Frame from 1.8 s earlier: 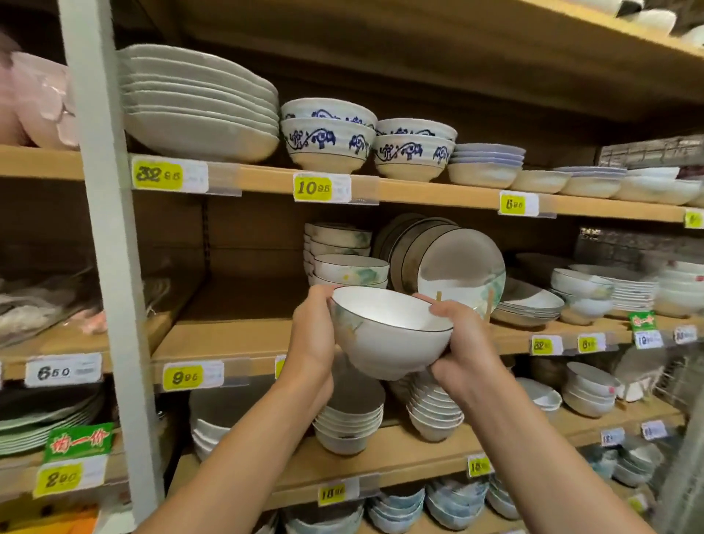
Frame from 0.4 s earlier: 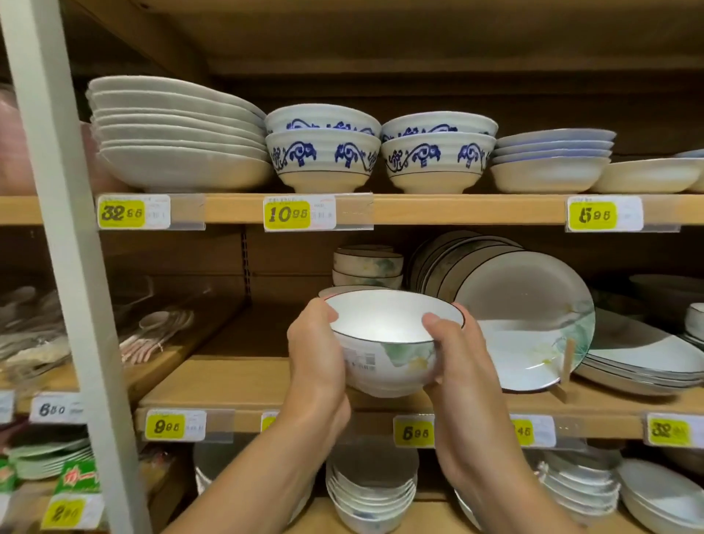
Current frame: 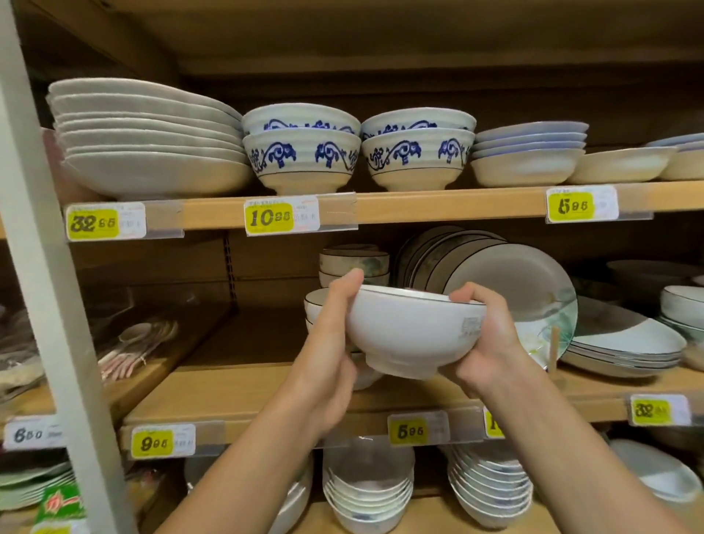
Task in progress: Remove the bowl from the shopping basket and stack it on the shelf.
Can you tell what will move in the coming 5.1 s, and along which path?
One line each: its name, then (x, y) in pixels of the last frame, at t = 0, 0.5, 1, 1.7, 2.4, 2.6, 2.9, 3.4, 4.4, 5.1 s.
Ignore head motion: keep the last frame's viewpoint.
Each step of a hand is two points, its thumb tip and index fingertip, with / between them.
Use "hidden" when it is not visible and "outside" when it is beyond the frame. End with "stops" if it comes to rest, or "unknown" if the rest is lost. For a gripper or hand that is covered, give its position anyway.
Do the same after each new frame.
white bowl with green floral pattern: (416, 330) (389, 302) (389, 308) (375, 274) (354, 282) (351, 285) stops
left hand: (361, 270)/(380, 291) (332, 267)/(352, 262) (346, 259)/(346, 263) (345, 245)/(351, 237) (327, 277)/(338, 274) (323, 278)/(334, 278) (323, 282)/(334, 286) (321, 285)/(336, 293) (187, 419)/(241, 418) outside
right hand: (447, 304)/(425, 304) (457, 266)/(434, 255) (424, 282)/(391, 267) (428, 234)/(399, 243) (399, 241)/(380, 265) (395, 244)/(372, 273) (399, 256)/(372, 284) (403, 247)/(374, 279) (372, 413)/(349, 411) outside

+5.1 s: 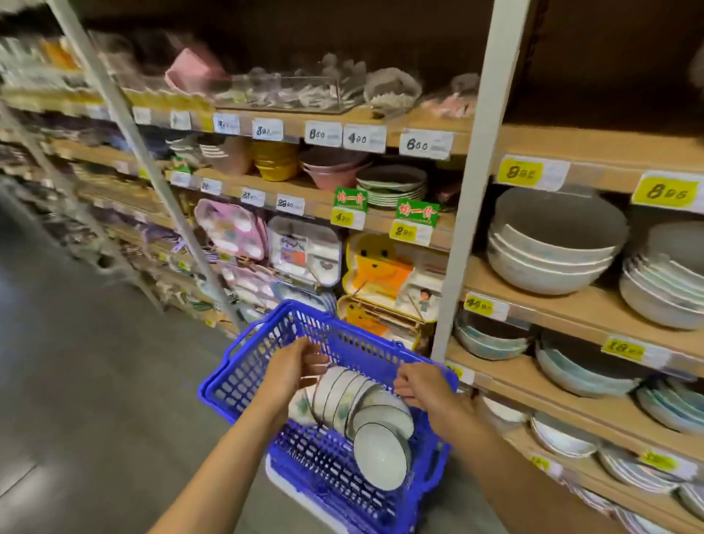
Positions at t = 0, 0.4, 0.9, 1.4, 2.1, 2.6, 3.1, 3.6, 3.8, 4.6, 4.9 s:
white bowl with green floral pattern: (382, 455) (382, 455) (374, 452) (362, 427) (370, 267) (535, 248) outside outside outside outside outside
left hand: (306, 341)/(324, 352) (327, 382)/(329, 392) (339, 433)/(345, 442) (338, 408)/(339, 418) (344, 235)/(360, 239) (485, 188)/(503, 205) outside outside outside outside outside
right hand: (401, 376)/(404, 377) (394, 419)/(395, 428) (393, 440)/(392, 420) (385, 411)/(387, 405) (422, 245)/(408, 251) (663, 214)/(614, 208) outside outside outside outside outside

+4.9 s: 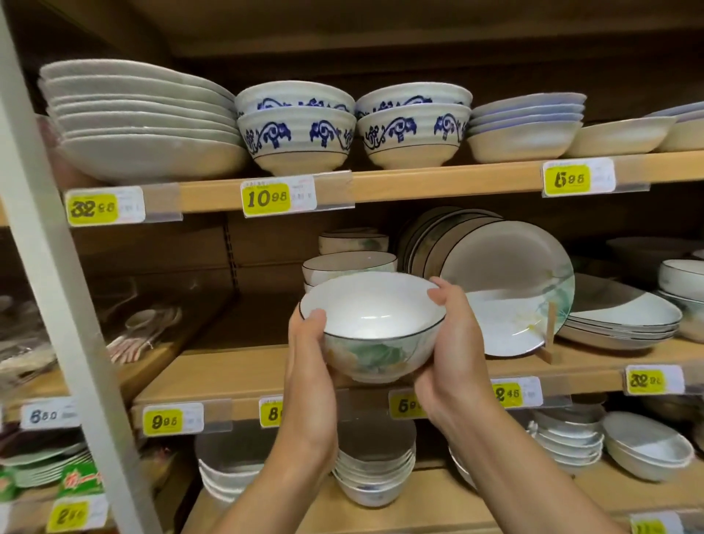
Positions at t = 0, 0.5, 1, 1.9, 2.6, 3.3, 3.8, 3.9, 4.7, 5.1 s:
white bowl with green floral pattern: (373, 326) (371, 247) (356, 232) (349, 250) stops
left hand: (323, 313)/(341, 289) (357, 284)/(338, 222) (346, 259)/(325, 217) (343, 273)/(331, 243) (337, 260)/(331, 256) (324, 255)/(305, 243) (187, 358)/(228, 355) (116, 436)/(172, 436) outside outside
right hand: (428, 292)/(411, 276) (446, 203)/(408, 210) (431, 192)/(391, 202) (396, 218)/(365, 255) (396, 222)/(372, 249) (405, 227)/(384, 250) (394, 299)/(375, 290) (356, 361)/(335, 353) outside outside

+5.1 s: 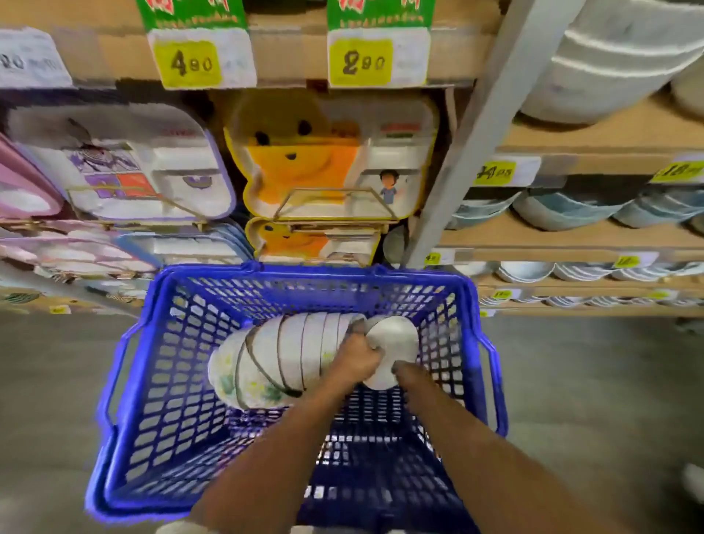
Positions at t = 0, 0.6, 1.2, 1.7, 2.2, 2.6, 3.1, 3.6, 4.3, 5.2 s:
white bowl with green floral pattern: (389, 351) (396, 350) (401, 293) hidden hidden hidden hidden hidden hidden outside
left hand: (380, 350)/(368, 323) (367, 344)/(377, 303) (326, 272)/(356, 214) outside unknown
right hand: (391, 367)/(401, 373) (398, 362)/(400, 368) (463, 239)/(430, 228) outside unknown

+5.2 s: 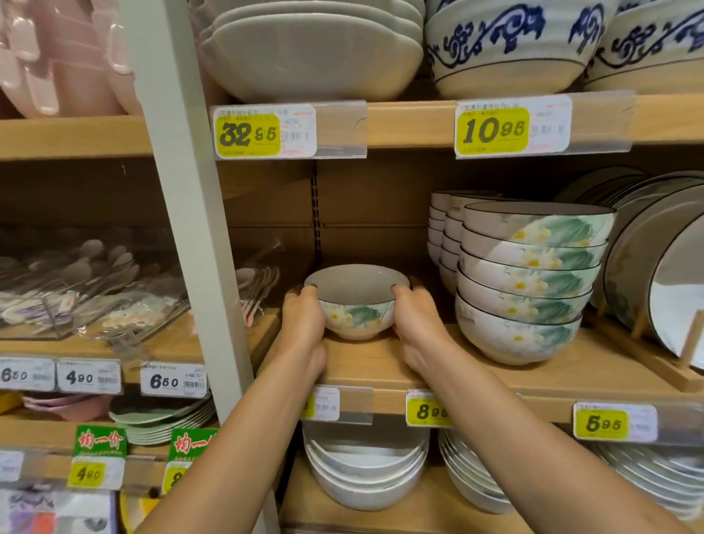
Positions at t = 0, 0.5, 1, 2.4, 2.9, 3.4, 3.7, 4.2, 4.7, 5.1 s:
white bowl with green floral pattern: (356, 301) (363, 269) (366, 252) (370, 256) stops
left hand: (313, 291)/(306, 284) (328, 248)/(328, 264) (344, 250)/(340, 248) (324, 366)/(353, 357) outside outside outside outside outside outside
right hand: (396, 288)/(393, 284) (397, 249)/(407, 259) (398, 242)/(400, 247) (411, 337)/(391, 329) outside outside outside outside outside outside

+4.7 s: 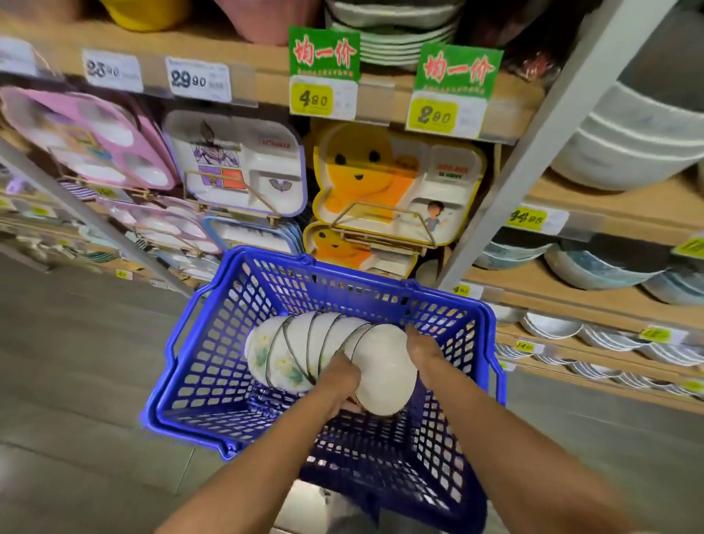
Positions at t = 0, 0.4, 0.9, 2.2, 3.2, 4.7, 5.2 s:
white bowl with green floral pattern: (383, 369) (381, 317) (455, 166) hidden outside outside outside
left hand: (354, 370)/(357, 360) (330, 330)/(345, 323) (370, 121)/(375, 139) unknown
right hand: (410, 323)/(411, 340) (420, 273)/(405, 283) (557, 108)/(522, 98) unknown

